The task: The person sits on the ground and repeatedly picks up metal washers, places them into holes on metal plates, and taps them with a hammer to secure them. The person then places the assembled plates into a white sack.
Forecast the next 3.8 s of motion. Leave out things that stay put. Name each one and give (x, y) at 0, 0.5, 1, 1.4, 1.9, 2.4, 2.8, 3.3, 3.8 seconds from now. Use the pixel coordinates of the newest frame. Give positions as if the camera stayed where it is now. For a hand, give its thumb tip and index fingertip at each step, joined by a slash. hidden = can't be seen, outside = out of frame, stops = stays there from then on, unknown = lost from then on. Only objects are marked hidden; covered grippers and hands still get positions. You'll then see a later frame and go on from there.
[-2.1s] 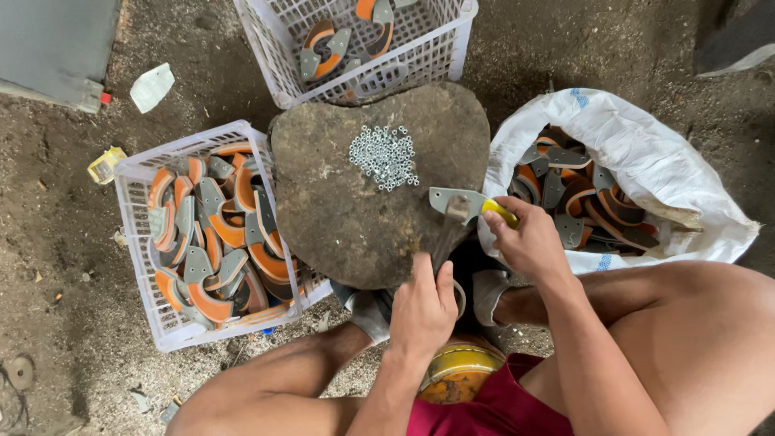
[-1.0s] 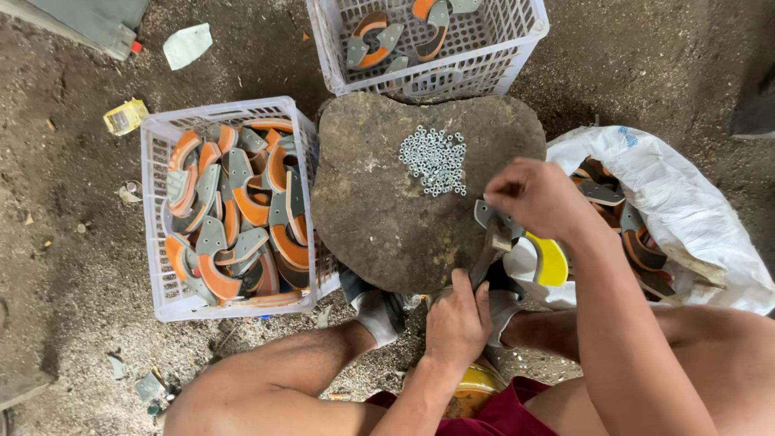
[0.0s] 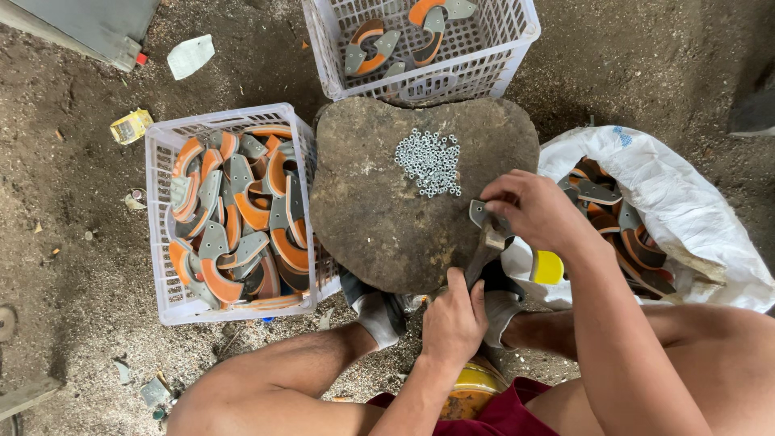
metal hammer: (483, 257) (467, 249) (462, 241) (460, 239) (475, 222) (484, 226) (489, 232) (479, 229) (472, 229)
metal plate with yellow curved edge: (530, 246) (517, 227) (519, 229) (520, 227) (522, 223) stops
left hand: (481, 283)/(463, 280) (472, 279)/(456, 274) (465, 269)/(448, 268) (464, 267)/(449, 267) (472, 254)/(454, 251) (479, 257)/(459, 256) (482, 274)/(459, 249) (476, 260)/(458, 243) (470, 253)/(449, 247)
right hand: (493, 207)/(490, 195) (529, 236)/(533, 229) (531, 240)/(539, 230) (533, 238)/(538, 228) (533, 233)/(540, 223) stops

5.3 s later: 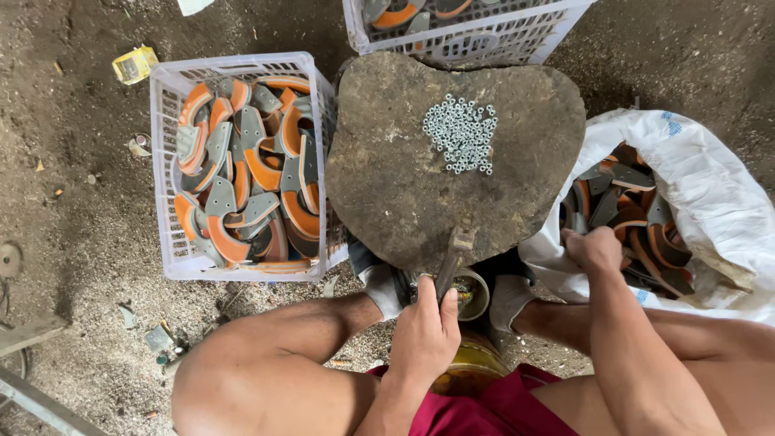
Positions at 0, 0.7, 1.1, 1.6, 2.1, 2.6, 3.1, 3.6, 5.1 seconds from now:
metal hammer: (453, 258) (455, 258) (488, 232) (500, 227) (499, 224) (496, 223) (497, 223) (494, 222) (580, 217)
metal plate with orange curved edge: hidden (584, 220) (551, 207) (543, 203) (533, 214) (542, 203) (539, 204) (557, 201) (583, 205)
left hand: (454, 293)/(435, 288) (455, 290)/(437, 285) (485, 269)/(465, 260) (495, 264)/(471, 251) (497, 262)/(472, 249) (496, 259)/(471, 248) (497, 259)/(471, 248) (494, 260)/(471, 245) (553, 279)/(534, 256)
right hand: (565, 232)/(593, 245) (589, 202)/(593, 185) (546, 210)/(564, 196) (543, 172)/(549, 158) (492, 146)/(486, 135) (553, 200)/(552, 191) (546, 200)/(542, 189) (577, 200)/(589, 175) (587, 199)/(586, 186)

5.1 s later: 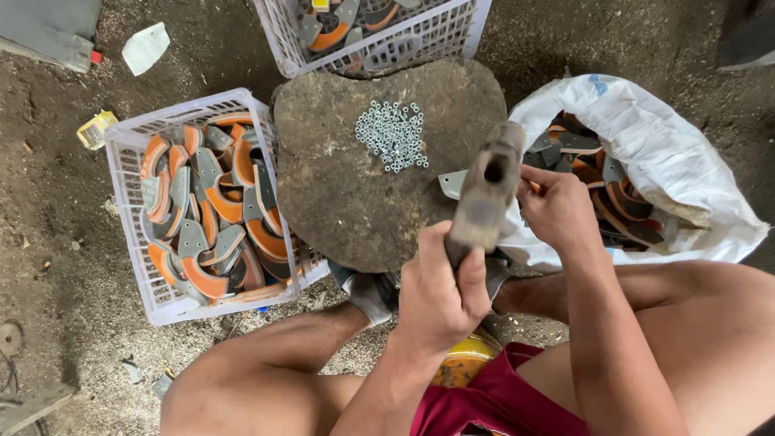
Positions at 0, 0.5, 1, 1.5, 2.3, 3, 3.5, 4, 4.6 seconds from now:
metal hammer: (484, 196) (485, 190) (464, 186) (448, 187) (442, 218) stops
metal plate with orange curved edge: (515, 185) (516, 184) (497, 180) (495, 180) (471, 200) (477, 189) (482, 186) stops
left hand: (471, 257)/(454, 238) (472, 252)/(454, 233) (455, 244)/(438, 230) (447, 232)/(427, 230) (445, 249)/(426, 249) (445, 248)/(423, 243) (444, 247)/(425, 244) stops
right hand: (517, 179)/(516, 168) (517, 182)/(515, 169) (510, 182)/(514, 173) (511, 184)/(513, 177) (423, 148)/(423, 137) (490, 206)/(486, 197) (484, 207)/(478, 195) stops

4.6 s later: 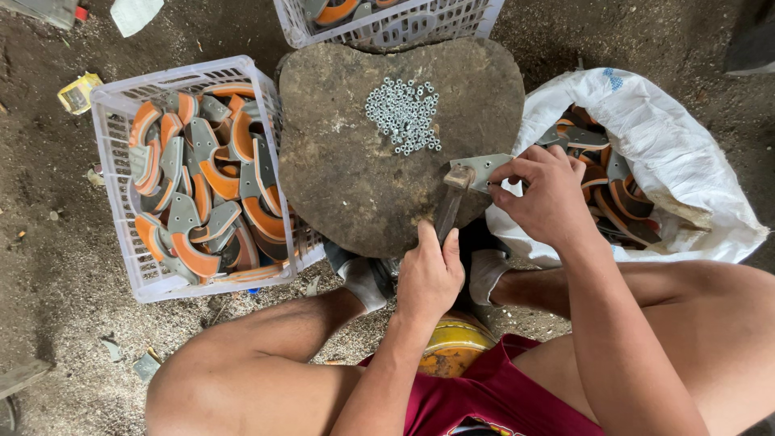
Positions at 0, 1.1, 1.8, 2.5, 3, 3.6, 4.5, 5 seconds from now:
metal hammer: (452, 201) (455, 203) (483, 200) (493, 205) (509, 204) (482, 194) (475, 202) (451, 198)
metal plate with orange curved edge: (496, 170) (505, 172) (517, 174) (523, 174) (499, 170) (516, 171) stops
left hand: (455, 233)/(435, 232) (457, 235)/(430, 225) (470, 245)/(455, 229) (479, 255)/(461, 235) (490, 257)/(470, 243) (477, 243)/(458, 227) (471, 245)/(450, 236) (453, 235)/(432, 232)
right hand: (496, 197)/(495, 184) (515, 180)/(521, 171) stops

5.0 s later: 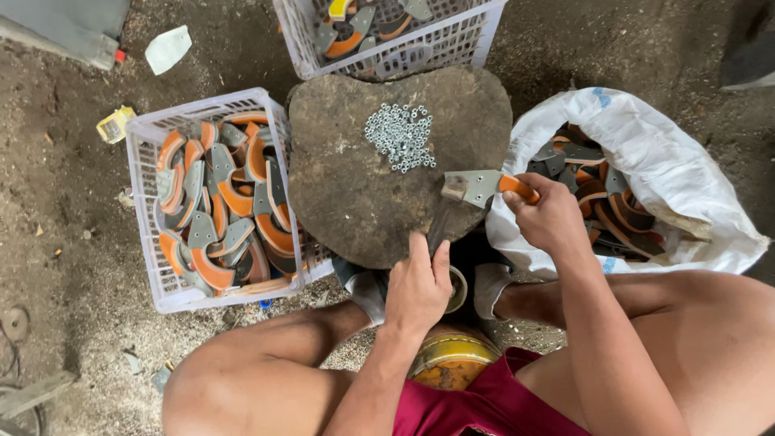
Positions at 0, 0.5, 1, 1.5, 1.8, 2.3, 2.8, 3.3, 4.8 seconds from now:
metal hammer: (444, 210) (459, 227) (457, 226) (456, 224) (457, 224) (459, 224) (462, 225) (460, 224) (462, 206)
metal plate with orange curved edge: (496, 184) (488, 184) (456, 191) (456, 191) (456, 191) (462, 184) (466, 188) (460, 187) (500, 179)
left hand: (447, 244)/(428, 242) (456, 256)/(435, 254) (453, 255)/(435, 259) (453, 254)/(434, 259) (454, 253)/(435, 258) (453, 253)/(435, 255) (455, 255)/(436, 260) (454, 253)/(436, 258) (451, 244)/(434, 224)
right hand: (505, 194)/(517, 181) (506, 196)/(517, 185) (492, 171)/(500, 156) (432, 169)/(436, 159) (435, 165)/(442, 157) (464, 181)/(456, 173) (475, 184)/(447, 183) (465, 178)/(454, 171) (506, 183)/(513, 181)

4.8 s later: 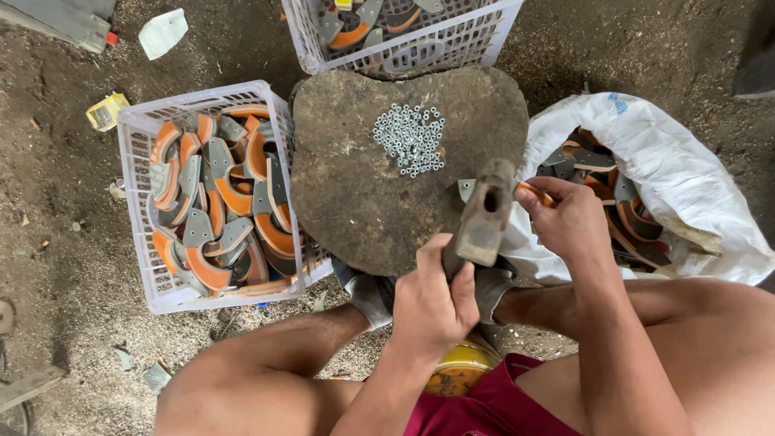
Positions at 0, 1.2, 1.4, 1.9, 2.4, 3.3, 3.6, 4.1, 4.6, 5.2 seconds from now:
metal hammer: (481, 220) (452, 193) (466, 220) (422, 236) (429, 238) (428, 237) (430, 225) (459, 222) stops
metal plate with orange curved edge: (518, 191) (510, 191) (512, 193) (514, 199) hidden hidden hidden hidden hidden (357, 6)
metal plate with brown curved edge: hidden hidden hidden hidden hidden (629, 167) (513, 192) (502, 196) (489, 201) (489, 201)
left hand: (468, 261)/(450, 238) (453, 238)/(434, 233) (461, 256)/(442, 237) (430, 267)/(416, 264) (434, 266)/(414, 259) (434, 265)/(415, 260) (433, 258)/(422, 259) (457, 256)/(437, 249) (457, 252)/(432, 244) (456, 254)/(428, 243)
right hand: (518, 191)/(524, 189) (517, 191)/(529, 184) (517, 192)/(526, 187) (534, 196)/(531, 192) (579, 78)/(586, 76) (622, 198)/(639, 176) (526, 207)/(536, 182) (512, 208)/(522, 182) (440, 170)/(441, 158) (460, 167)/(461, 157)

